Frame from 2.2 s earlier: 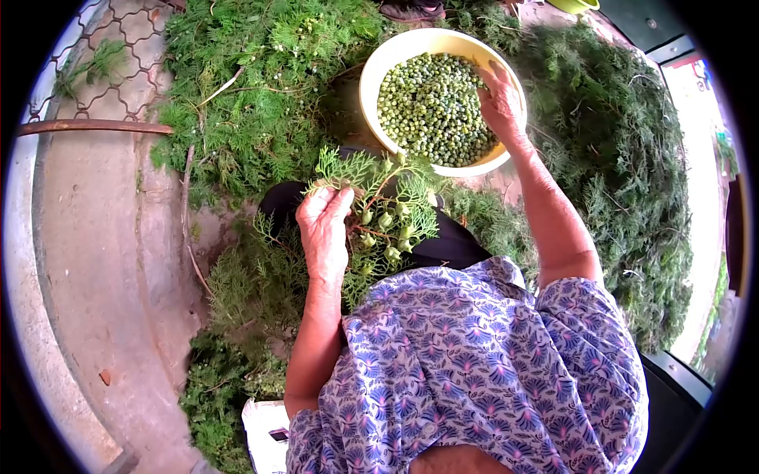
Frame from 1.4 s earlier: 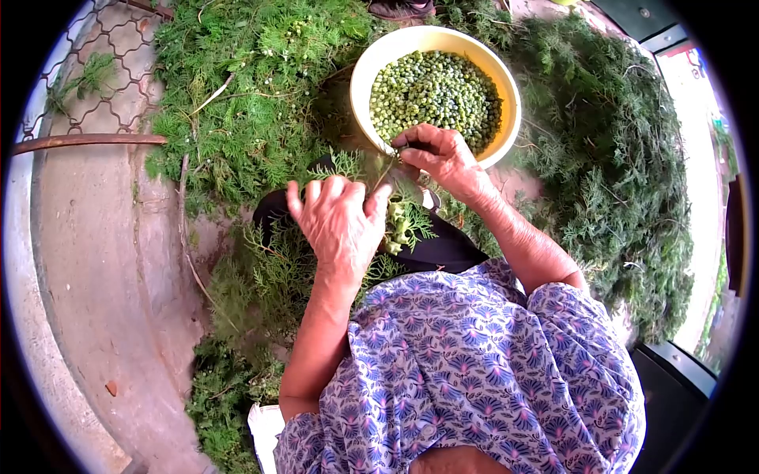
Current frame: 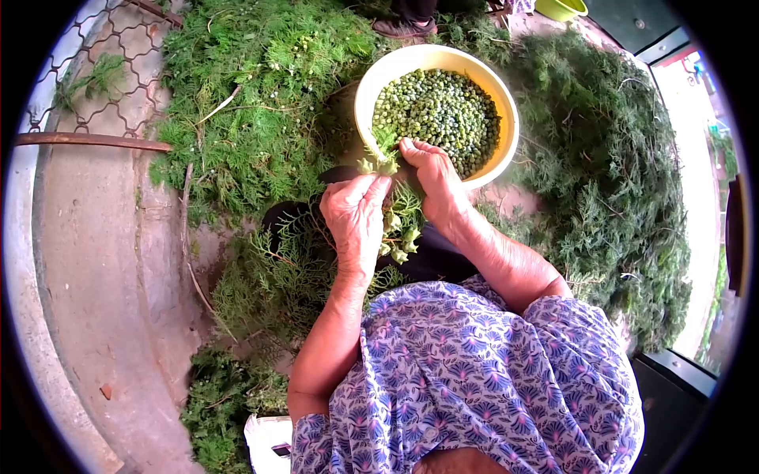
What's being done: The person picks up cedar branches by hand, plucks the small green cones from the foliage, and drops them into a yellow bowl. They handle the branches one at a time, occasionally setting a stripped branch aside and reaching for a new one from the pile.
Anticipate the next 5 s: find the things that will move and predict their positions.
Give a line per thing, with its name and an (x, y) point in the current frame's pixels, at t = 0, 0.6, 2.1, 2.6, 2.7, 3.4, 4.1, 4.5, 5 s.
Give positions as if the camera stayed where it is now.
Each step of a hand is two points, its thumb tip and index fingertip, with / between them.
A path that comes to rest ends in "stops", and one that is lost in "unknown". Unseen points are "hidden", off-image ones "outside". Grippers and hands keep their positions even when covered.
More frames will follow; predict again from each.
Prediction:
cedar branch with green cones: (350, 228) (351, 227) (347, 220) (315, 215) (310, 218) (323, 242) (319, 232) stops
left hand: (383, 179)/(378, 177) (378, 185)/(373, 186) (348, 172)/(348, 166) (284, 174)/(289, 172) (275, 178)/(282, 173) (294, 222)/(300, 207) (332, 206)/(329, 204) (330, 206)/(329, 207) (334, 205)/(334, 212)
right hand: (404, 138)/(391, 143) (417, 141)/(418, 127) (410, 118)/(402, 117) (396, 151)/(388, 134) (370, 167)/(360, 144) (344, 146)/(335, 154) (342, 202)/(336, 190) (341, 208)/(342, 194) (347, 193)/(344, 198)

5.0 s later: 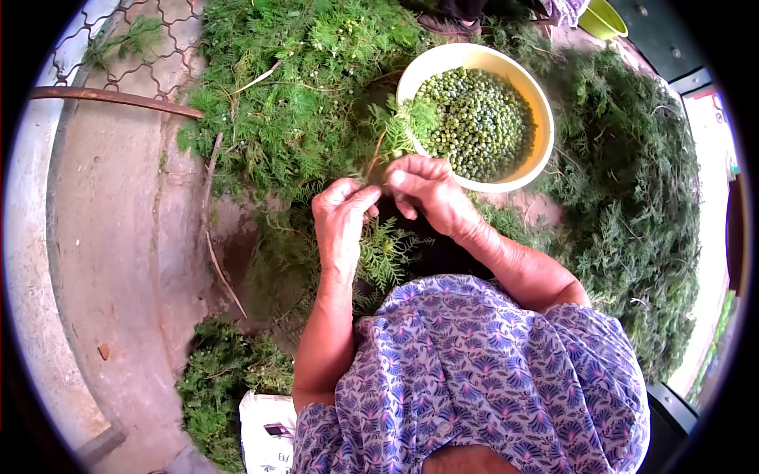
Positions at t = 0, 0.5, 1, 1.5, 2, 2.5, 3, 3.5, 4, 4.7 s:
cedar branch with green cones: (358, 213) (367, 210) (371, 207) (374, 208) (373, 208) (372, 209) (375, 213) (372, 208) (376, 204) (371, 200)
left hand: (377, 186)/(376, 193) (385, 190)/(376, 191) (393, 165)/(392, 153) (394, 163)/(391, 158) (392, 159)/(392, 165) (381, 160)/(376, 156) (387, 186)/(371, 207) (367, 171)/(370, 189) (391, 180)/(392, 189) (370, 180)/(371, 184)
right hand: (392, 175)/(388, 180) (394, 172)/(401, 156) (411, 170)/(414, 162) (449, 175)/(441, 176) (392, 164)/(397, 154) (402, 172)/(407, 159) (419, 170)/(418, 162) (405, 184)/(401, 167) (417, 159)/(414, 162) (454, 136)/(448, 142)

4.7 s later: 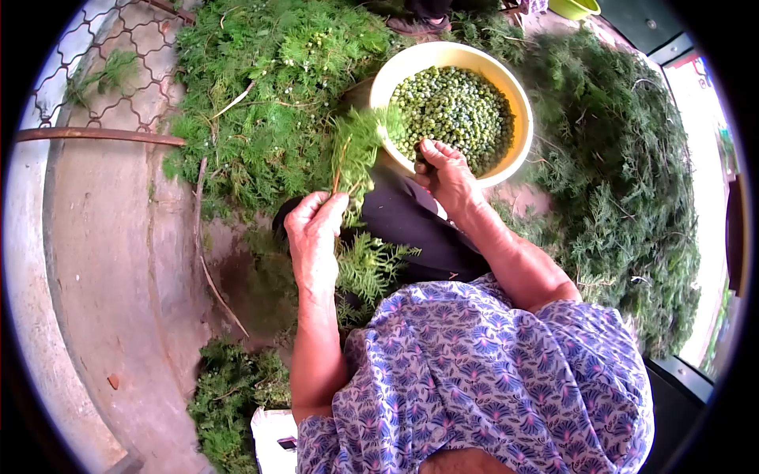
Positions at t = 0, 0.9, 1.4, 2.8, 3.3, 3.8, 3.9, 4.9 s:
cedar branch with green cones: (344, 216) (341, 220) (348, 222) (334, 223) (270, 221) (298, 209) (296, 209) (326, 216)
left hand: (341, 196)/(343, 200) (340, 199)/(341, 203) (353, 203)/(354, 205) (325, 205)/(329, 205) (253, 190)/(262, 192) (288, 184)/(293, 192) (279, 182)/(286, 186) (304, 169)/(295, 162)
right hand: (423, 141)/(419, 148) (418, 140)/(416, 142) (366, 193)/(362, 180) (345, 202)/(335, 196) (361, 156)/(354, 153) (305, 190)/(309, 186) (310, 191)/(314, 187) (435, 120)/(429, 111)

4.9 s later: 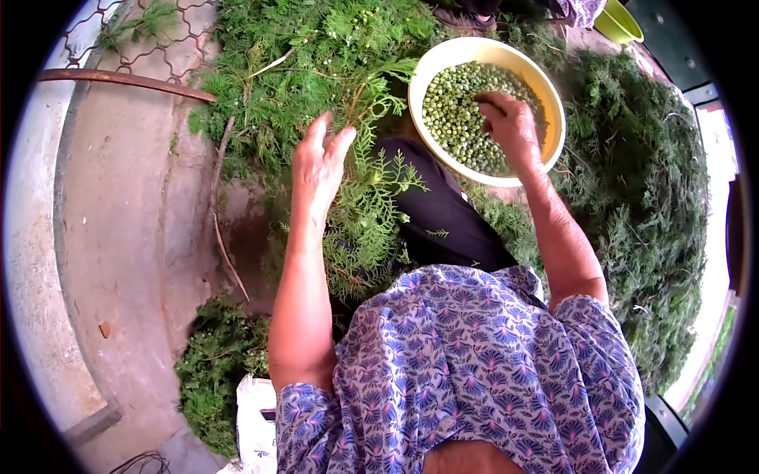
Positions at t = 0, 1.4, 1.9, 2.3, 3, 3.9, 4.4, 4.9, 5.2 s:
cedar branch with green cones: (359, 184) (352, 192) (351, 175) (362, 179) (340, 202) (348, 209) (304, 186) (217, 230) (238, 205)
left hand: (346, 132)/(336, 125) (367, 178)/(365, 170) (356, 170)/(345, 159) (390, 153)/(383, 146) (311, 210)/(299, 190) (330, 225)/(314, 208) (291, 220)/(280, 203) (203, 242)/(231, 234) (234, 199)/(275, 208)
right hand: (481, 109)/(476, 99) (395, 159)/(392, 150) (400, 145)/(391, 149) (400, 149)/(401, 150) (521, 107)/(527, 90) (412, 231)/(408, 215) (514, 106)/(503, 107) (397, 131)/(384, 128) (334, 125)/(321, 118)

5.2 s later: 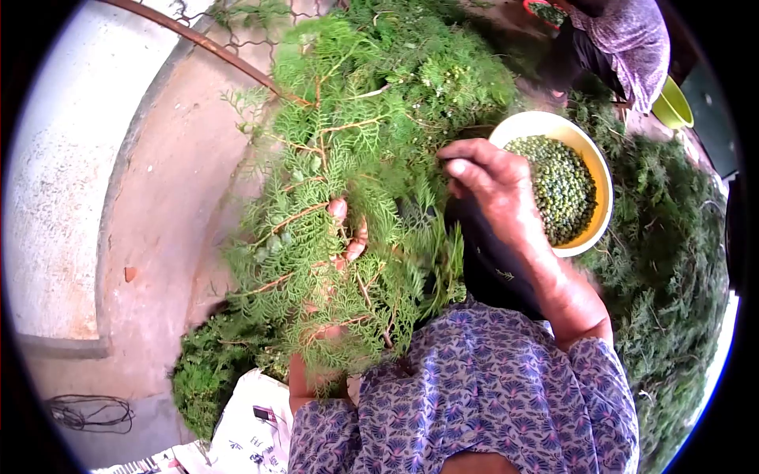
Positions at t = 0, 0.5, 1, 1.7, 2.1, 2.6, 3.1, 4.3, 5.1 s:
cedar branch with green cones: (332, 207) (404, 169) (443, 169) (440, 194) (427, 194) (430, 188) (425, 209) (435, 217) (442, 236)
left hand: (330, 201)/(364, 220) (378, 171)/(415, 174) (409, 170)/(433, 156) (431, 182)/(460, 190) (417, 181)/(446, 200) (392, 175)/(424, 184) (374, 179)/(373, 169) (429, 205)/(430, 212) (440, 211)/(443, 211)
right hand: (451, 167)/(443, 158) (428, 140)/(422, 123) (499, 131)/(492, 122) (548, 132)/(542, 128) (552, 157)/(552, 140) (461, 199)/(449, 176) (435, 221)/(440, 204) (460, 206)/(462, 192) (452, 190)/(444, 193)

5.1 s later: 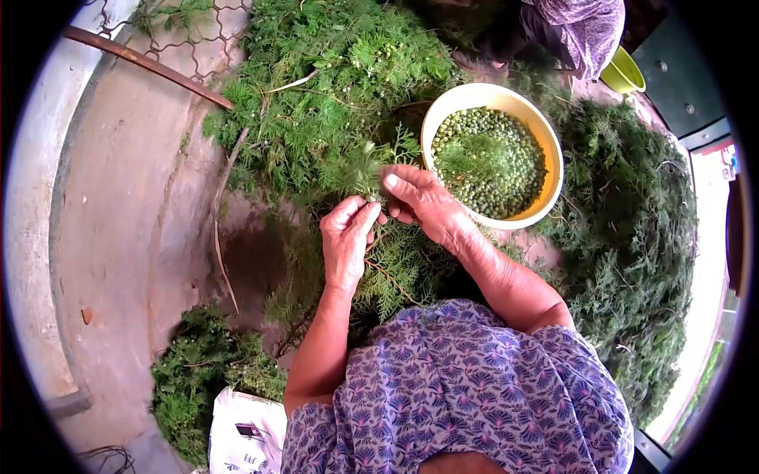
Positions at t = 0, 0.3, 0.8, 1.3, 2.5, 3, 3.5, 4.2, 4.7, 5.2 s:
left hand: (375, 204)/(379, 204) (374, 206)/(377, 209) (373, 205)/(377, 199) (375, 192)/(375, 190) (369, 200)/(371, 203) (358, 197)/(358, 209) (313, 200)/(314, 202) (341, 211)/(346, 203) (358, 222)/(356, 216) (357, 223)/(347, 218)
right hand: (386, 180)/(378, 183) (399, 161)/(398, 161) (388, 191)/(387, 193) (397, 166)/(390, 162) (391, 147)/(377, 164) (409, 158)/(405, 162) (478, 143)/(475, 140) (384, 225)/(393, 230) (374, 226)/(374, 227) (388, 219)/(383, 207)

